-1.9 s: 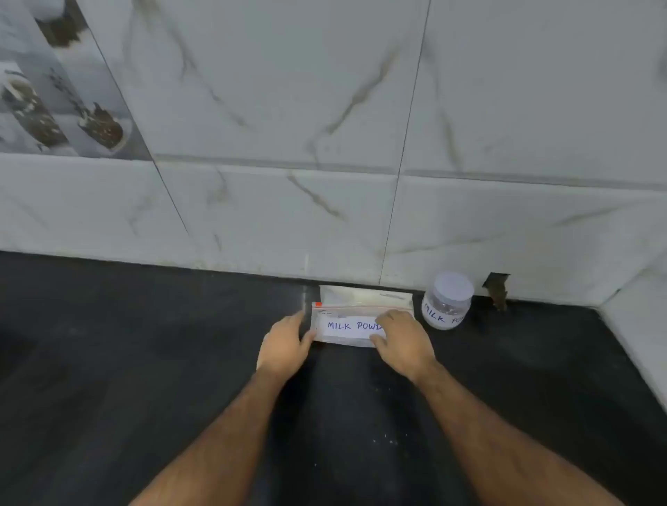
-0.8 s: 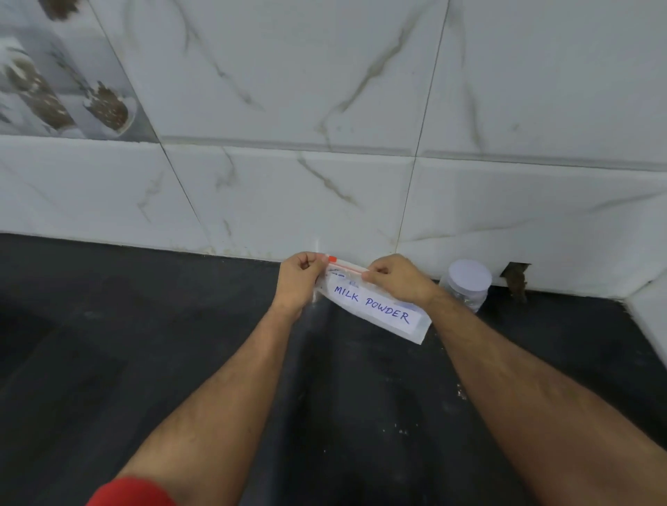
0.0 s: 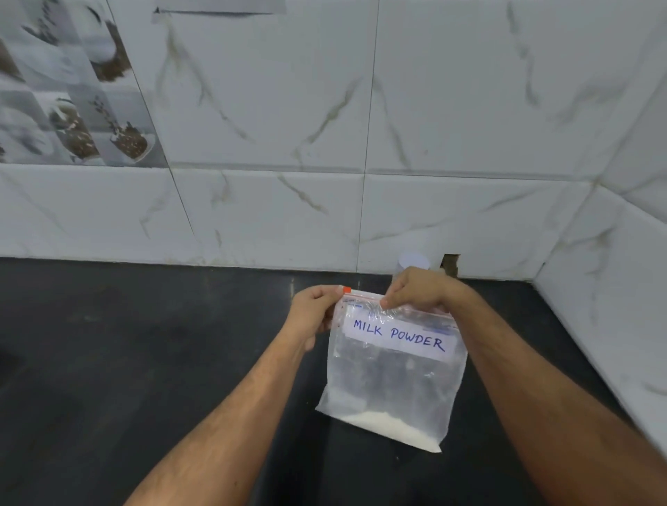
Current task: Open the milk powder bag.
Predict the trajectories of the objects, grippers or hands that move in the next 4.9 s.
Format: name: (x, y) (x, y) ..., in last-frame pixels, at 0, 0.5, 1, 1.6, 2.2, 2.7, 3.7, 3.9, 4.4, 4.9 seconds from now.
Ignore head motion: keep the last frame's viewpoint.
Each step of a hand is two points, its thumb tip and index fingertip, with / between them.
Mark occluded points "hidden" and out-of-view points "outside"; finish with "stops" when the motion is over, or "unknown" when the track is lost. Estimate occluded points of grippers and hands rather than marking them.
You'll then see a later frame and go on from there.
clear milk powder zip bag: (393, 368) (393, 371) (389, 369) (389, 367) (388, 363) (382, 358) (385, 327) (370, 328) (382, 329) (376, 325)
left hand: (344, 290)/(349, 294) (351, 287)/(354, 292) (344, 285)/(349, 290) (341, 284)/(346, 290) (336, 283)/(341, 290) (327, 282)/(332, 290) (340, 253)/(344, 258) (332, 257)/(335, 260) (363, 274)/(352, 299) (344, 292)/(349, 299)
right hand: (379, 305)/(384, 307) (354, 289)/(356, 295) (353, 286)/(357, 292) (373, 290)/(376, 296) (407, 296)/(411, 305) (441, 303)/(444, 311) (400, 287)/(409, 297) (393, 293)/(392, 300) (389, 278)/(387, 286) (399, 294)/(402, 296)

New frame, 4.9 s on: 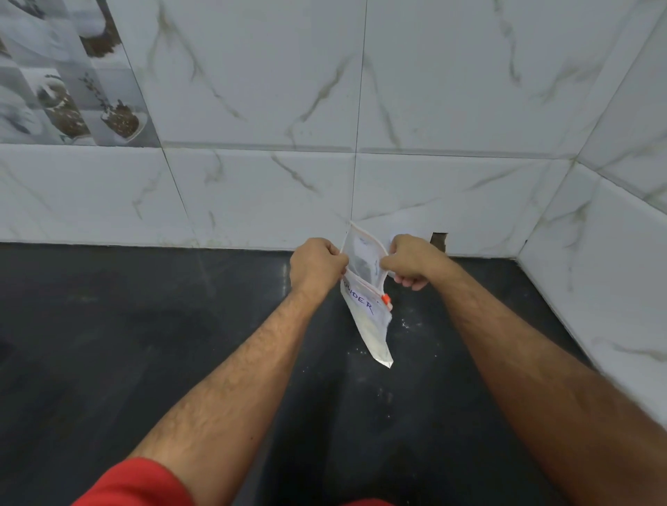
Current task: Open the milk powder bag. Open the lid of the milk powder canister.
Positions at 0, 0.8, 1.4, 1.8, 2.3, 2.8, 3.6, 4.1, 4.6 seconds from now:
clear milk powder zip bag: (368, 294) (404, 282) (472, 292) (467, 301) (424, 337) stops
clear labelled canister: (403, 253) (403, 253) (403, 253) (403, 253) (403, 253) (403, 253) (399, 258) (388, 253) (351, 285)
round white canister lid: (404, 240) (404, 240) (404, 240) (404, 240) (404, 240) (404, 240) (403, 242) (386, 232) (341, 257)
left hand: (337, 262)/(343, 268) (364, 244)/(369, 242) (445, 248)/(449, 247) (452, 259)/(440, 258) (435, 251)/(426, 259) (396, 264)/(403, 268) (390, 260)/(379, 242) (387, 247)/(372, 237) (348, 260)/(333, 267)
right hand: (389, 263)/(393, 266) (444, 239)/(437, 233) (513, 253)/(508, 253) (502, 266)/(497, 268) (479, 214)/(492, 205) (414, 210)/(411, 214) (409, 268)/(417, 247) (390, 259)/(398, 238) (332, 300)/(354, 266)

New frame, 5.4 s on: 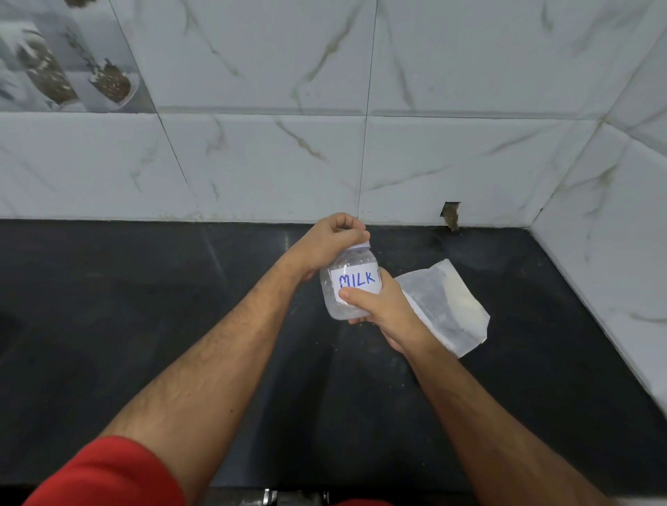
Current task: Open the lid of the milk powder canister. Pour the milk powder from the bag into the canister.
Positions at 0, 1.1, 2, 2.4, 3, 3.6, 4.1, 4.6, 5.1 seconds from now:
clear labelled canister: (351, 283) (348, 287) (355, 283) (352, 286) (351, 286) (338, 307) (330, 311) (322, 311) (317, 309)
round white canister lid: (352, 242) (341, 250) (345, 247) (339, 250) (303, 273) (266, 325) (268, 327) (261, 327) (261, 327)
left hand: (368, 236)/(365, 234) (343, 235)/(348, 243) (342, 246)/(326, 231) (357, 242)/(358, 247) (306, 246)/(314, 268) (264, 323)/(256, 317) (267, 324)/(253, 303) (291, 319)/(293, 294) (358, 284)/(362, 279)
right hand: (338, 290)/(353, 269) (334, 298)/(354, 268) (341, 298)/(363, 262) (337, 304)/(358, 263) (338, 313)/(360, 275) (330, 332)/(342, 310) (315, 337)/(329, 307) (314, 345)/(332, 302) (400, 308)/(401, 310)

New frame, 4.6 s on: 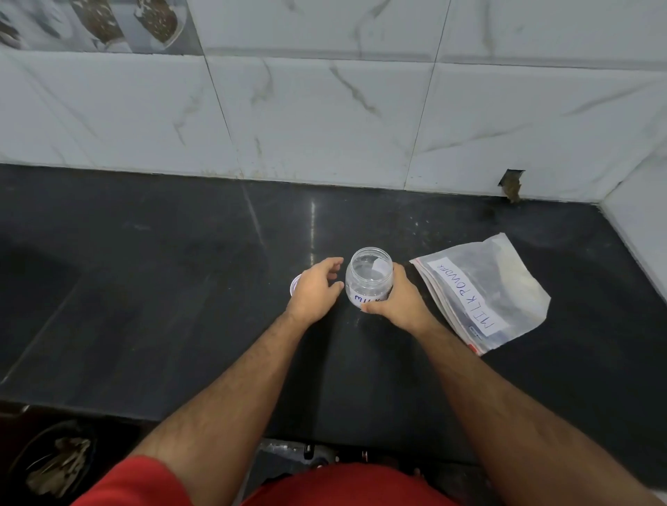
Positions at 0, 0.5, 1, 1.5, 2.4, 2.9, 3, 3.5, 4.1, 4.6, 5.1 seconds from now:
clear milk powder zip bag: (484, 292) (488, 288) (484, 285) (485, 266) (514, 228) (499, 236) (500, 238) (498, 244) (491, 247) (487, 250) (474, 231)
left hand: (338, 284)/(339, 259) (417, 253)/(421, 247) (425, 312)/(420, 303) (487, 246)/(475, 255) (510, 184)/(503, 187) (488, 210)/(495, 204) (513, 214)/(502, 198) (556, 251)/(509, 194) (503, 228)/(465, 187) (486, 229)/(472, 232) (495, 190)/(487, 196)
right hand: (361, 311)/(381, 270) (453, 281)/(454, 284) (453, 302)/(456, 291) (509, 251)/(503, 249) (598, 170)/(588, 177) (589, 182)/(567, 185) (586, 184)/(565, 187) (554, 200)/(555, 211) (556, 192)/(548, 204) (544, 195)/(540, 210) (581, 161)/(564, 192)

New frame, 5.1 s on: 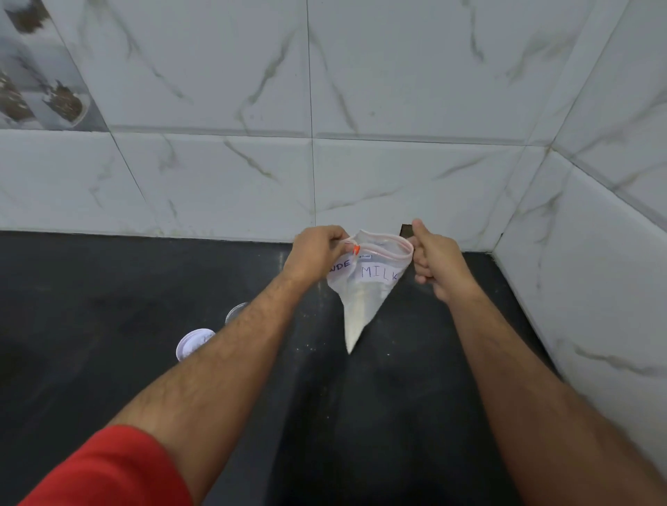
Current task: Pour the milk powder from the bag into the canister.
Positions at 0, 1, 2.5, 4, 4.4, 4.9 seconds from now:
clear milk powder zip bag: (365, 282) (357, 247) (320, 255) (302, 216) (288, 226) (286, 248)
left hand: (351, 246)/(347, 251) (306, 199)/(311, 199) (262, 229)/(269, 230) (286, 175)/(273, 180) (231, 219)/(217, 231) (237, 272)/(238, 260)
right hand: (414, 219)/(406, 247) (403, 242)/(398, 232) (368, 231)/(372, 233) (365, 264)/(313, 252) (354, 234)/(344, 227) (343, 240)/(339, 235)

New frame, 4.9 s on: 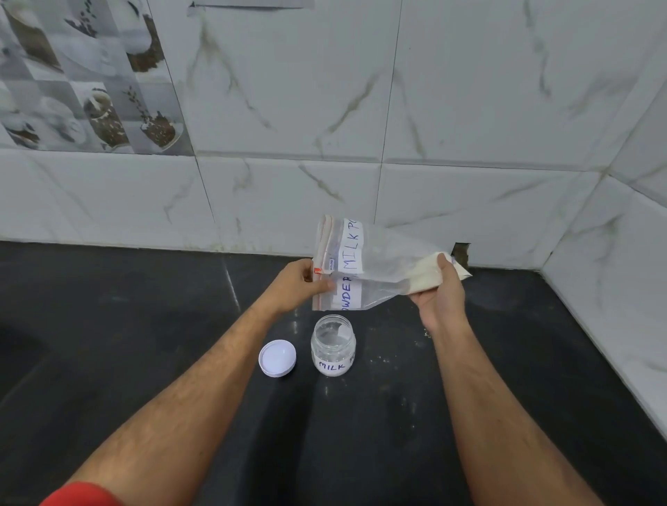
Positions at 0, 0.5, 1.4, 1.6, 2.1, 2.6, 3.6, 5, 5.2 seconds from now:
clear milk powder zip bag: (377, 264) (373, 278) (358, 280) (356, 282) (355, 284) (353, 282) (347, 279) (339, 278) (339, 277)
left hand: (333, 286)/(329, 275) (330, 305)/(328, 302) (323, 320)/(324, 313) (321, 325)/(323, 318) (322, 325)/(323, 319) (320, 325)/(321, 318) (320, 331)/(325, 323) (322, 328)/(324, 321) (323, 328)/(325, 318)
right hand: (432, 257)/(426, 253) (425, 251)/(421, 248) (398, 239)/(391, 242) (395, 230)/(387, 243) (407, 234)/(392, 249) (413, 229)/(393, 233) (401, 241)/(384, 238) (395, 226)/(369, 235) (396, 221)/(368, 233)

